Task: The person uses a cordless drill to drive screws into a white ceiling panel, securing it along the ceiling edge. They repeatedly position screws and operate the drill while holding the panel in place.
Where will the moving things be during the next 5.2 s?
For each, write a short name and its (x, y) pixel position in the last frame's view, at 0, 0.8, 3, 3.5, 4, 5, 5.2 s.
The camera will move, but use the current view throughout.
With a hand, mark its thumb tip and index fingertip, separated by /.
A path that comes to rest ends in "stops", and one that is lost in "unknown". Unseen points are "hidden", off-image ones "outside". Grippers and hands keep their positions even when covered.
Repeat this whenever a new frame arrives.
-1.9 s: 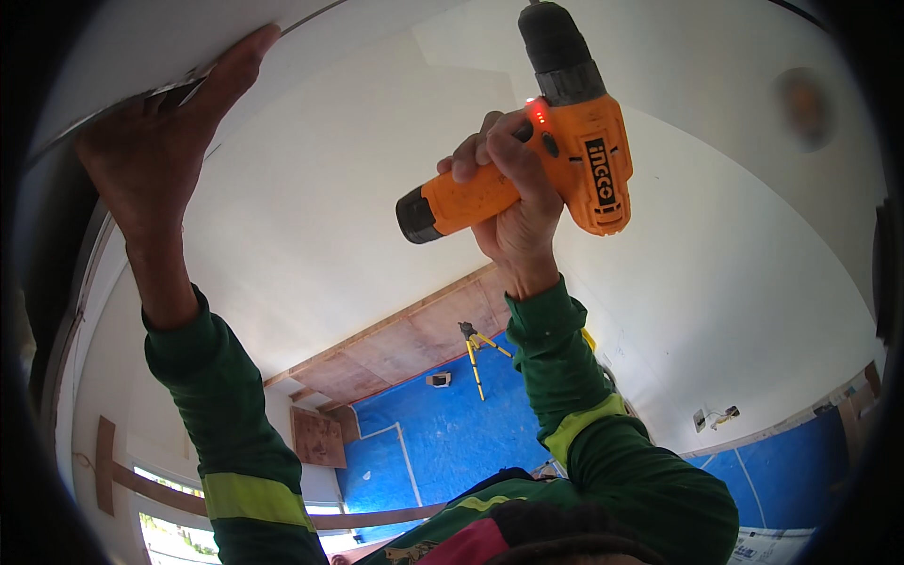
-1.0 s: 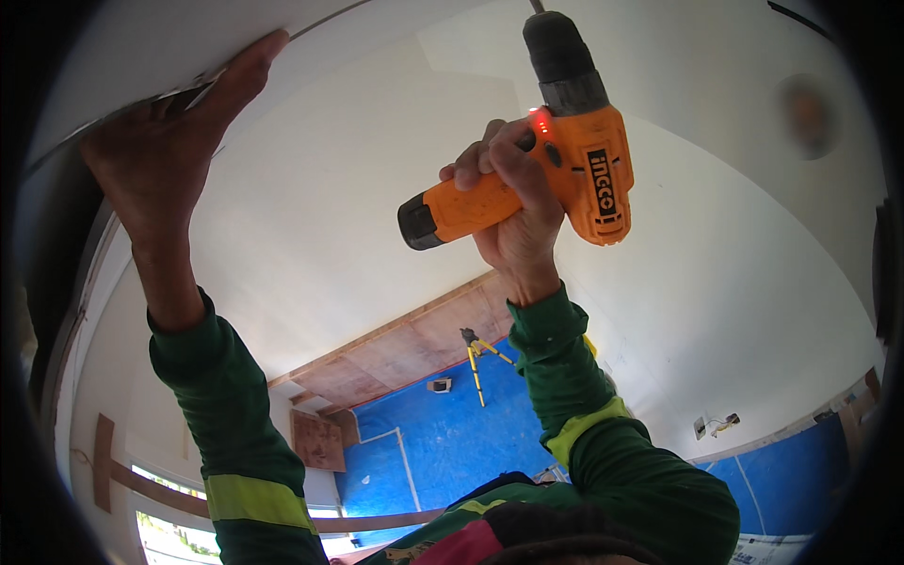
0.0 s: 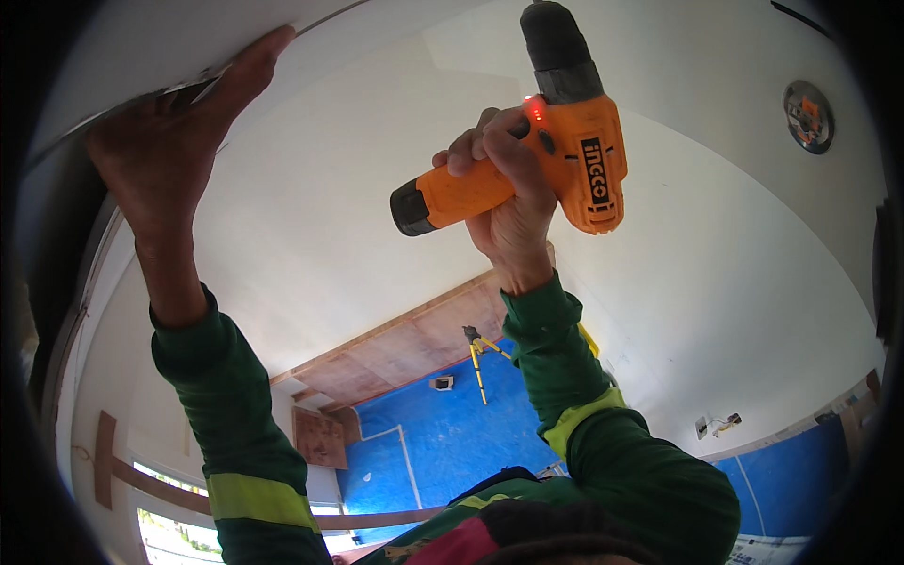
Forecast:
orange cordless drill: (559, 157) (539, 139) (567, 137) (561, 139) (565, 137) (613, 368) (615, 402)
left hand: (249, 67)/(241, 29) (257, 41)/(215, 21) (222, 62)/(166, 39) (233, 65)/(199, 58) (236, 60)/(203, 53) (230, 69)/(204, 52) (242, 54)/(200, 52)
right hand: (495, 134)/(500, 140) (475, 126)/(500, 87) (514, 139)/(517, 104) (496, 127)/(507, 101) (501, 124)/(511, 102) (558, 344)/(576, 321) (568, 376)/(589, 353)

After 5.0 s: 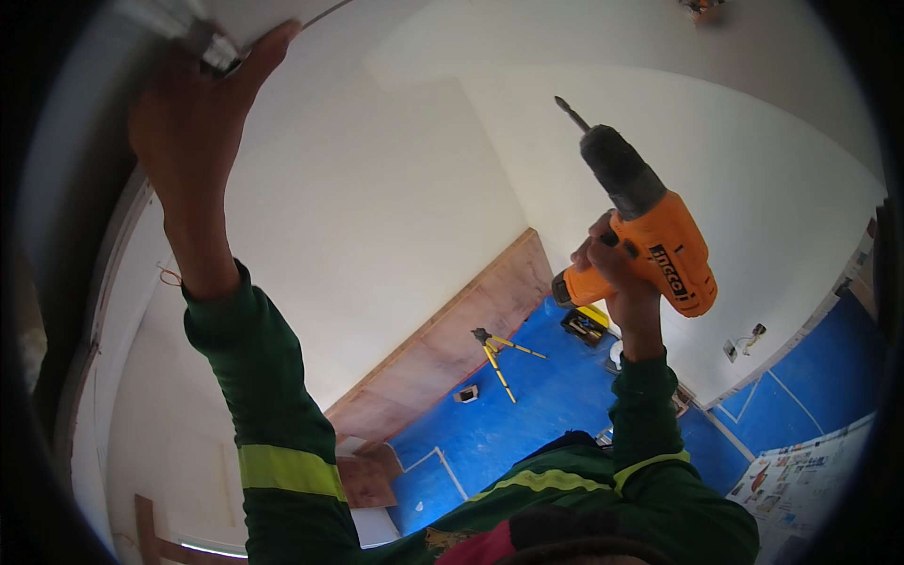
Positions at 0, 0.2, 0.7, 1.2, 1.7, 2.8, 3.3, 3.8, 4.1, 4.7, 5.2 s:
orange cordless drill: (646, 253) (659, 282) (642, 269) (562, 100) (550, 71) (536, 65) (539, 63) (545, 62) stops
left hand: (257, 62)/(234, 45) (279, 40)/(236, 40) (278, 24)/(221, 26) (296, 30)/(231, 43) (285, 28)/(264, 6) (247, 52)/(251, 18) (274, 50)/(252, 28) (256, 35)/(226, 36) (257, 28)/(240, 17) (255, 35)/(240, 20) (253, 37)/(242, 19)
right hand: (593, 249)/(600, 225) (610, 277)/(620, 252) (591, 260)/(606, 230) (519, 85)/(523, 81) (502, 70)/(502, 64) (492, 71)/(491, 59) (495, 71)/(493, 60) (502, 69)/(499, 61) (506, 70)/(503, 58) (511, 71)/(511, 44) (505, 73)/(509, 46)

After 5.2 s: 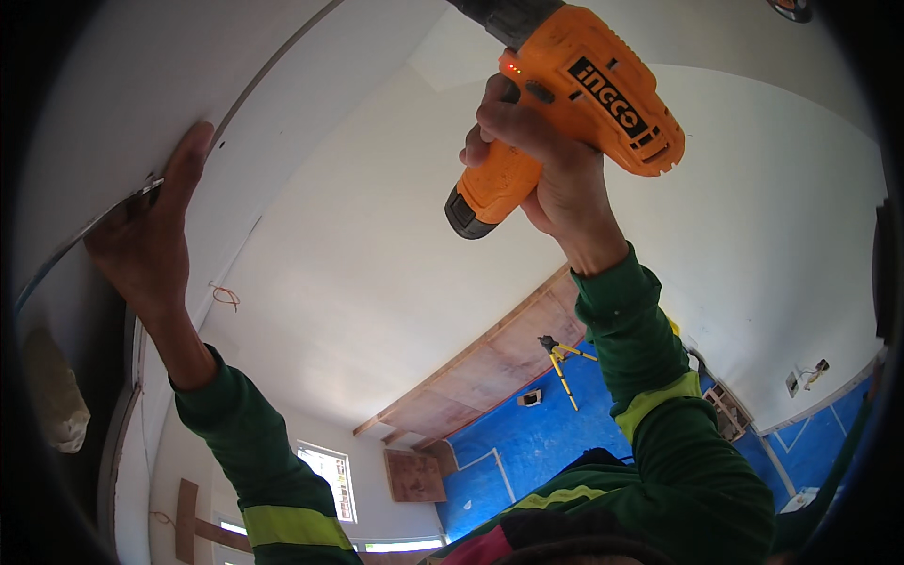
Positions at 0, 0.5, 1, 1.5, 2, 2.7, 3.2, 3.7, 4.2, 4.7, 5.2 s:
orange cordless drill: (559, 89) (561, 90) (563, 89) (571, 111) (722, 343) (745, 466) (765, 468) (763, 495) (772, 474) (767, 488) (755, 513)
left hand: (190, 147)/(176, 129) (192, 148)/(175, 131) (205, 144)/(181, 133) (208, 143)/(186, 160) (191, 136)/(147, 137) (382, 295)/(409, 319) (588, 417)/(595, 409) (596, 400)/(602, 401) (615, 353)/(626, 351) (524, 496)/(525, 495) (478, 517)/(496, 518)
right hand: (490, 120)/(496, 74) (493, 117)/(496, 74) (492, 113)/(500, 71) (495, 131)/(508, 80) (636, 316)/(673, 262) (691, 425)/(728, 398) (718, 424)/(755, 398) (717, 443)/(753, 421) (716, 444)/(753, 416) (708, 454)/(746, 429) (694, 472)/(744, 441)

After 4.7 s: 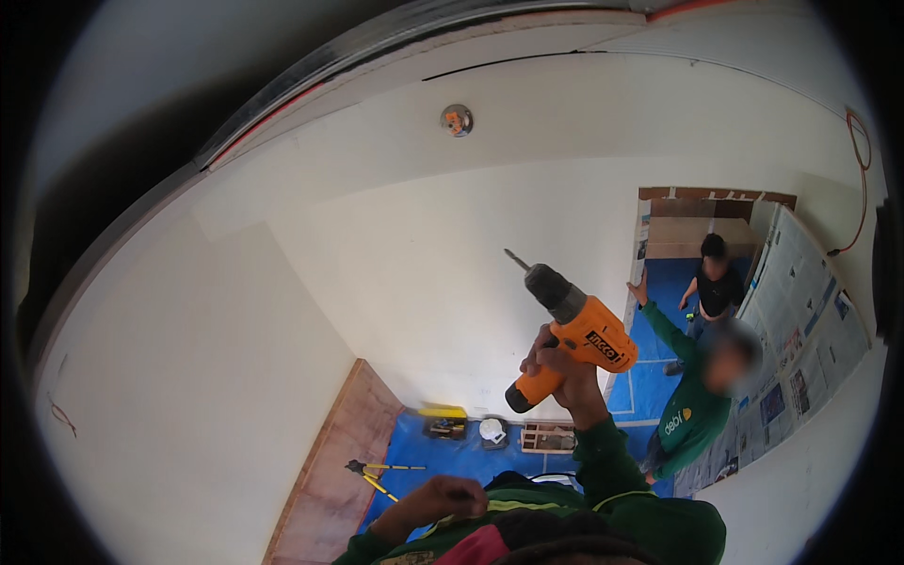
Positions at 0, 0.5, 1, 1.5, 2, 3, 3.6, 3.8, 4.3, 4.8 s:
orange cordless drill: (582, 336) (584, 336) (580, 342) (554, 350) (550, 342) (515, 339) (511, 342) (510, 347) (500, 305) (458, 289)
small black screw: hidden hidden hidden (450, 263) (458, 254) (443, 234) (435, 234) (433, 225) (461, 104) (417, 89)
left hand: (477, 505)/(477, 507) (470, 543)/(481, 534) (443, 452)/(447, 457) (426, 254)/(442, 258) (437, 244)/(458, 253) (430, 226)/(442, 236) (418, 223)/(435, 235) (426, 222)/(441, 231) (463, 114)/(455, 129) (427, 93)/(412, 106)
right hand: (541, 355)/(546, 333) (542, 355)/(547, 326) (538, 357)/(539, 339) (515, 370)/(514, 347) (511, 363)/(512, 337) (474, 354)/(475, 340) (474, 356)/(476, 338) (473, 353)/(471, 337) (455, 306)/(440, 288) (408, 303)/(415, 270)

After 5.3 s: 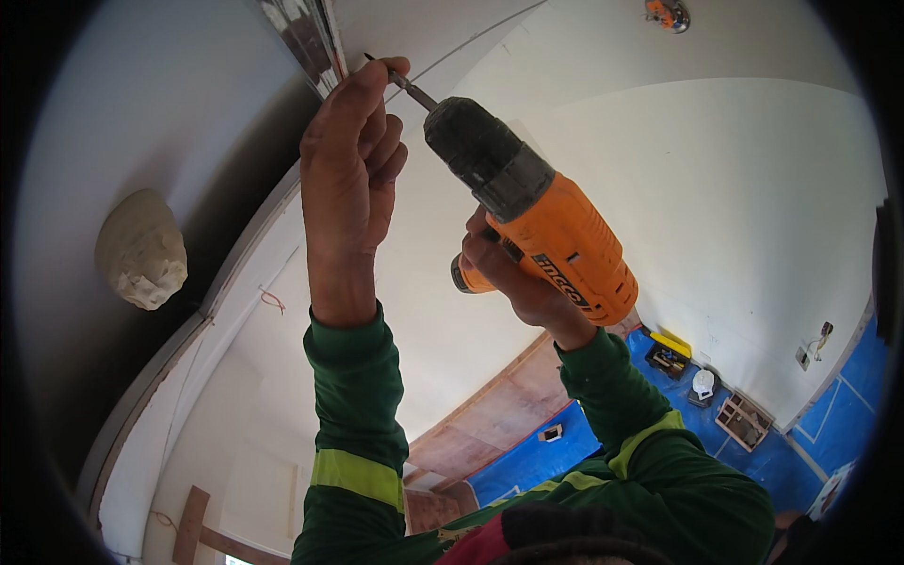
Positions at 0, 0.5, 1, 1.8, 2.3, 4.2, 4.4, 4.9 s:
orange cordless drill: (545, 240) (551, 235) (556, 224) (553, 223) (547, 233) (547, 235) (547, 223) (549, 213)
small black screw: (376, 62) (398, 55) (396, 37) (405, 29) (408, 46) (404, 60) (401, 51) (401, 50)
left hand: (369, 70)/(404, 66) (388, 72)/(420, 55) (398, 69)/(427, 45) (402, 54)/(438, 35) (372, 98)/(309, 85) (366, 104)/(331, 119) (357, 101)/(323, 116) (365, 96)/(326, 116)
right hand: (472, 250)/(476, 230) (475, 236)/(481, 215) (496, 216)/(497, 198) (498, 213)/(495, 196) (477, 229)/(484, 224) (473, 228)/(472, 232) (474, 216)/(473, 219) (475, 205)/(487, 205)

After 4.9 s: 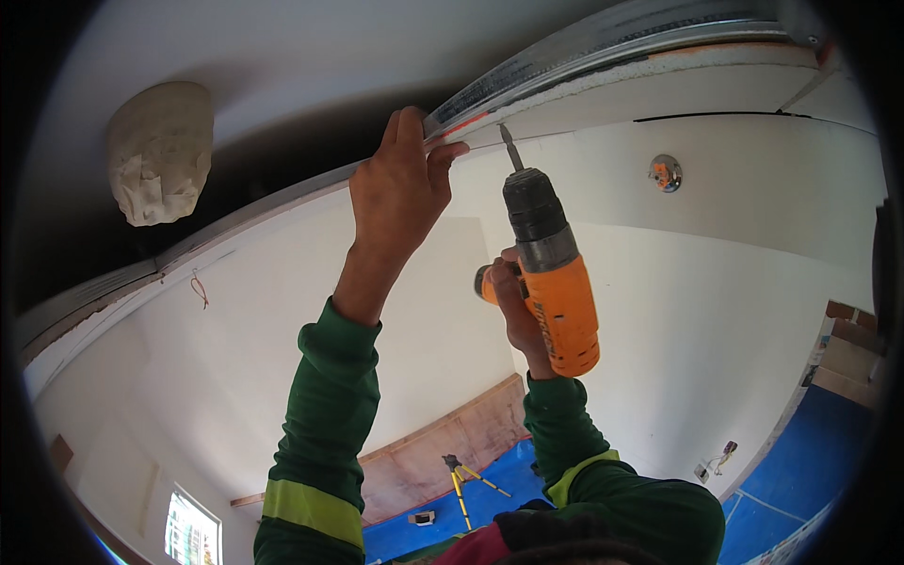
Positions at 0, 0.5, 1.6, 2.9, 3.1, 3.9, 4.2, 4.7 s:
orange cordless drill: (551, 294) (558, 294) (550, 298) (614, 407) (632, 457) (632, 455) (664, 460) (675, 469)
left hand: (460, 143)/(421, 138) (466, 142)/(426, 136) (484, 131)/(445, 123) (397, 295)/(405, 324) (464, 473)/(468, 476) (467, 560)/(468, 563) (477, 560)/(481, 562) outside
right hand: (496, 268)/(502, 273) (507, 270)/(520, 270) (496, 269)/(496, 285) (560, 364)/(565, 365) (591, 418)/(591, 420) (594, 432)/(603, 422) (623, 439)/(640, 420) (647, 449)/(656, 437)

